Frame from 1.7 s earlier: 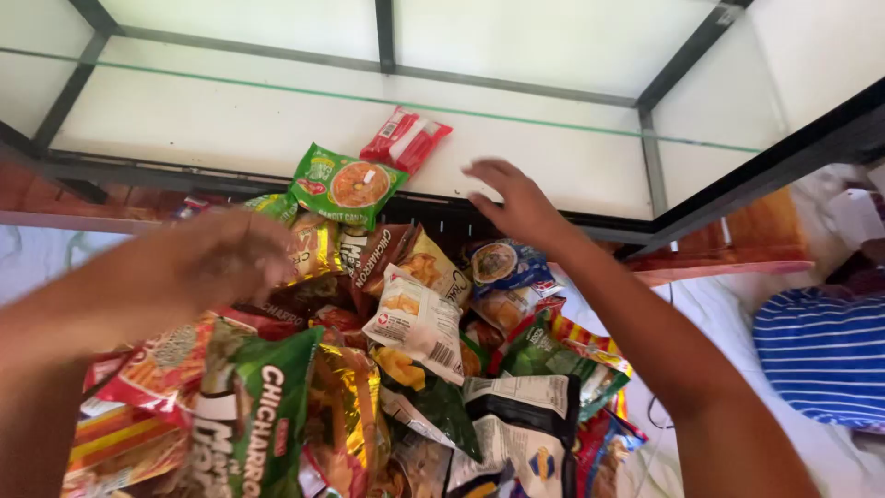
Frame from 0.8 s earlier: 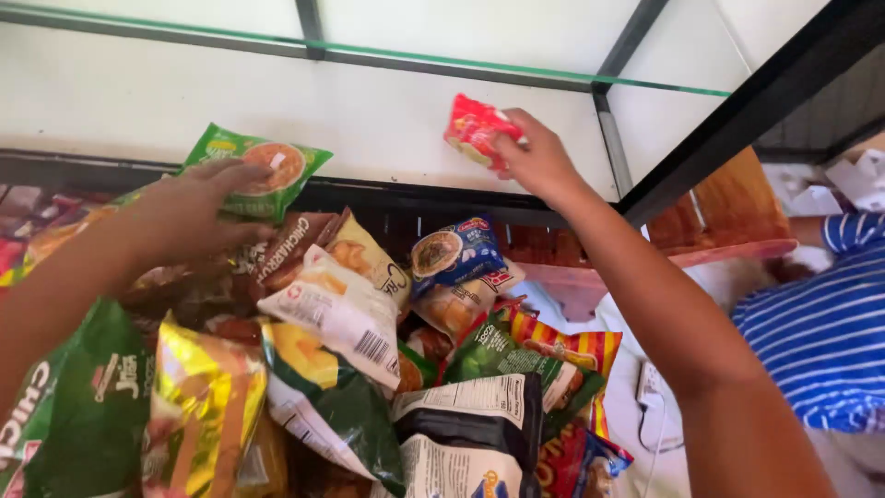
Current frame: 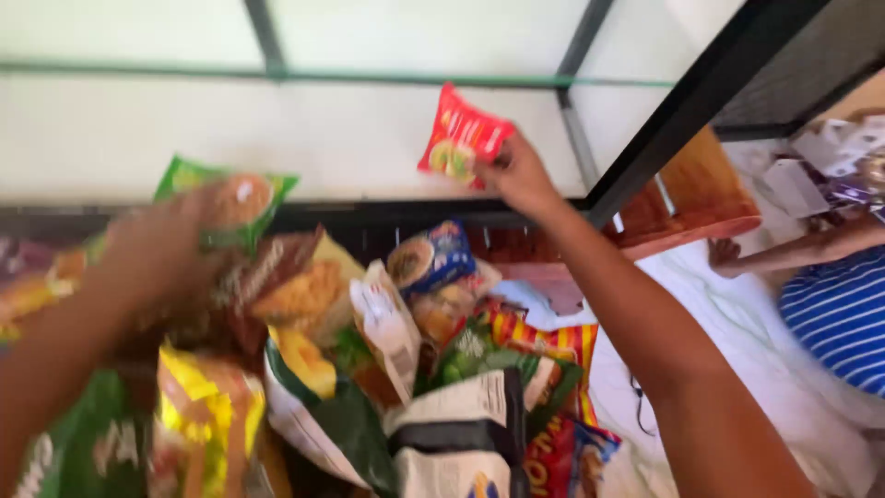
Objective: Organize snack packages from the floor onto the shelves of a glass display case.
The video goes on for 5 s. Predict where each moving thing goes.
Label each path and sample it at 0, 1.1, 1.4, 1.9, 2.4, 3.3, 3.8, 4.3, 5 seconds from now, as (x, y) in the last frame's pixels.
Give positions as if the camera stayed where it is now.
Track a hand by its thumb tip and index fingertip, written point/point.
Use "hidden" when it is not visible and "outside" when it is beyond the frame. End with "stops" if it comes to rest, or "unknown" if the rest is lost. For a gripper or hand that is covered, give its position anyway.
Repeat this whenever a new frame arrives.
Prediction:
small red noodle packet: (463, 140) (473, 177) (474, 176) (503, 138) (531, 117) (530, 110) (538, 109) (523, 102) (523, 102)
green pancit canton packet: (228, 199) (224, 215) (256, 247) (254, 177) (254, 177) (254, 177) (254, 177) (200, 233) (309, 157)
left hand: (244, 249)/(226, 179) (225, 297)/(247, 244) (215, 319)/(253, 278) (496, 176)/(489, 136) (522, 147)/(511, 104) (522, 167)/(521, 129) (514, 177)/(526, 139) (178, 243)/(161, 239) (323, 208)/(279, 185)
right hand: (477, 161)/(489, 131) (473, 197)/(481, 176) (488, 178)/(499, 166) (516, 164)/(522, 142) (544, 142)/(551, 116) (533, 143)/(532, 119) (557, 150)/(540, 115) (273, 229)/(284, 211) (360, 187)/(361, 151)

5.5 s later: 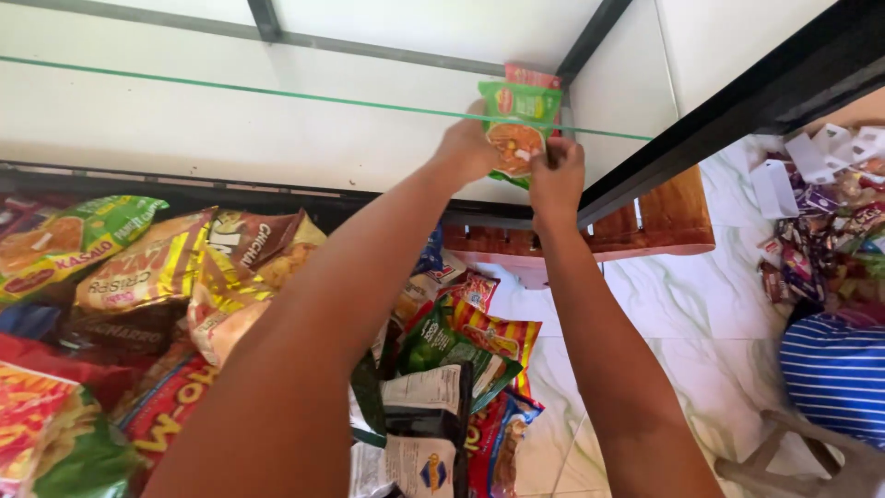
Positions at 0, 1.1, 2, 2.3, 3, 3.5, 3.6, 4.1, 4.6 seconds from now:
green pancit canton packet: (519, 133) (480, 164) (480, 164) (480, 164) hidden hidden hidden hidden hidden
green and yellow Kasalo noodle packet: (66, 243) (66, 243) (105, 202) (220, 144) (525, 149) (452, 144) (437, 125) (459, 80) (464, 82)
left hand: (503, 147)/(491, 101) (151, 216)/(122, 182) (15, 206)/(3, 201) (168, 184)/(120, 139) (490, 173)/(474, 143) (439, 161)/(408, 146) (433, 150)/(407, 125) (438, 102)/(425, 50) (428, 127)/(411, 95)
right hand: (534, 148)/(549, 140) (254, 214)/(244, 203) (92, 227)/(100, 199) (211, 175)/(224, 121) (536, 161)/(551, 133) (460, 152)/(479, 122) (447, 141)/(466, 106) (477, 146)/(498, 104) (467, 199)/(477, 163)

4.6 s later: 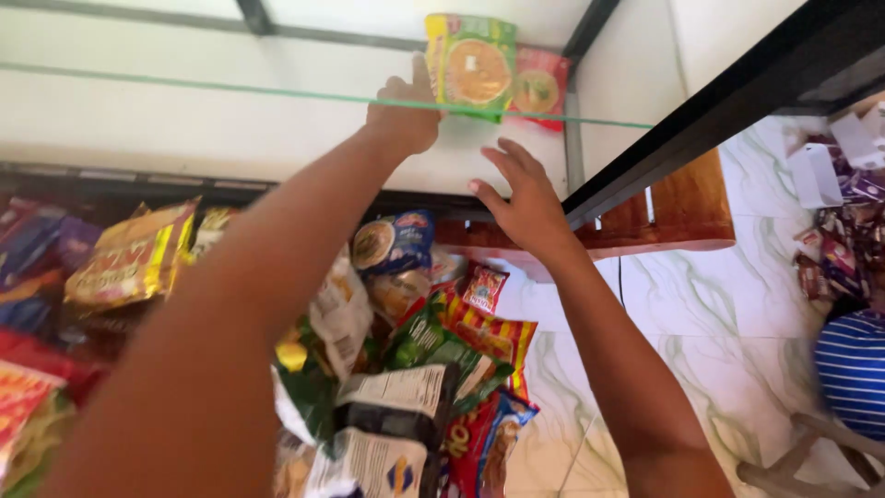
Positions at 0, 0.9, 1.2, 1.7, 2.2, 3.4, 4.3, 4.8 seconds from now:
blue noodle packet: (393, 243) (456, 177) (553, 139) (545, 129) (536, 157) stops
white Loaded snack bag: (404, 288) (404, 288) (404, 288) (404, 288) (368, 282) (310, 286) (360, 245) (595, 20)
left hand: (437, 112)/(420, 78) (453, 157)/(426, 128) (506, 155)/(501, 119) (524, 166)/(532, 147) (343, 241)/(322, 240) (295, 230)/(307, 217) (357, 217)/(361, 185) (557, 60)/(543, 3)
right hand: (474, 187)/(485, 150) (445, 225)/(470, 184) (532, 178)/(548, 152) (530, 168)/(548, 128) (375, 272)/(379, 234) (420, 304)/(436, 283) (436, 318)/(488, 258) (616, 71)/(626, 38)

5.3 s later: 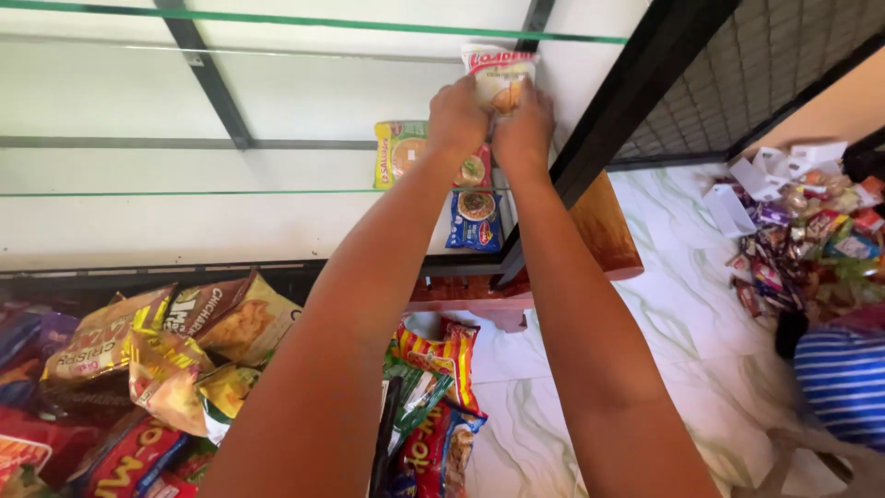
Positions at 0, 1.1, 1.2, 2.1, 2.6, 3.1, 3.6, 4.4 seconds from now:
white Loaded snack bag: hidden (353, 263) (368, 238) (522, 99) (471, 128) stops
navy and yellow Piattos cheese bag: (367, 420) (367, 420) (367, 420) (367, 420) (367, 420) (399, 401) (372, 295) (344, 263)
left hand: (488, 109)/(472, 76) (342, 283)/(312, 232) (361, 267)/(347, 219) (514, 114)/(480, 74) (471, 206)/(453, 164) outside/(326, 396) (306, 349)/(295, 293) (316, 254)/(300, 229)
right hand: (498, 111)/(523, 74) (395, 260)/(392, 238) (416, 230)/(416, 203) (513, 139)/(519, 110) (468, 246)/(469, 207) (422, 406)/(360, 383) (368, 325)/(396, 233) (387, 303)/(393, 268)

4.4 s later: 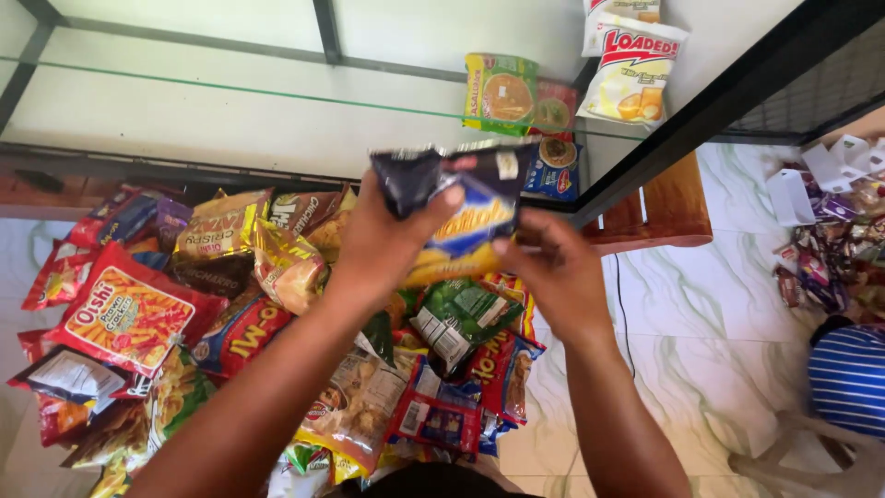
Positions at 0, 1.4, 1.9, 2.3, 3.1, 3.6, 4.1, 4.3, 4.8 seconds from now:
white Loaded snack bag: (633, 72) (648, 82) (648, 12) (635, 12) outside stops
navy and yellow Piattos cheese bag: (454, 208) outside outside (556, 9) (561, 3) stops
pale yellow Crackling bag: (332, 225) (332, 225) (332, 225) (332, 225) (332, 225) (326, 219) (399, 151) (455, 130) (629, 68)
left hand: (451, 193)/(426, 168) (506, 56)/outside (536, 70)/outside (574, 62)/outside (421, 218)/(408, 169) (359, 295)/(338, 225) (386, 173)/(373, 161) (428, 149)/(426, 148) (590, 80)/(585, 69)
right hand: (496, 251)/(503, 219) (588, 128)/(636, 87) (594, 41)/outside (620, 52)/outside (448, 228)/(452, 180) (359, 246)/(360, 207) (445, 190)/(459, 138) (459, 212)/(505, 135) (640, 105)/(674, 47)

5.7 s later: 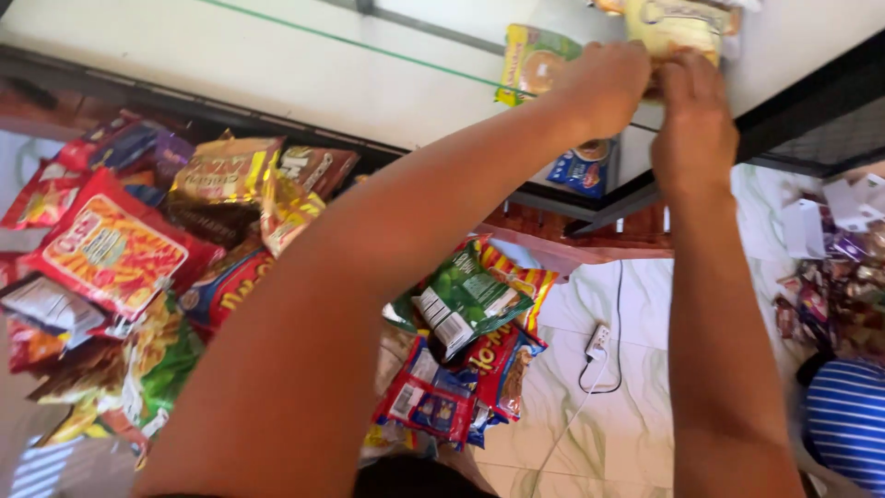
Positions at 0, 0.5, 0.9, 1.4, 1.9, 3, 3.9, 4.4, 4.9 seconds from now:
pale yellow Crackling bag: (678, 30) (691, 71) stops
dark green Piattos sour cream bag: hidden (362, 278) (468, 198) (530, 159) (609, 126) (644, 28) outside outside outside
green snack bag with barcode: (467, 299) (467, 299) (467, 299) (467, 299) (467, 299) (467, 299) (475, 269) (615, 94) (636, 7)
left hand: (620, 95)/(630, 62) (353, 297)/(367, 246) (443, 238)/(371, 129) (487, 119)/(469, 101) (510, 99)/(514, 67) (549, 58)/outside (480, 268)/(484, 224) (560, 106)/(528, 50) outside
right hand: (673, 110)/(662, 83) (359, 337)/(389, 253) (477, 274)/(519, 205) (546, 199)/(580, 150) (604, 106)/(640, 26) (612, 126)/(627, 84) (510, 298)/(523, 283) (641, 137)/(649, 129) (666, 22)/outside

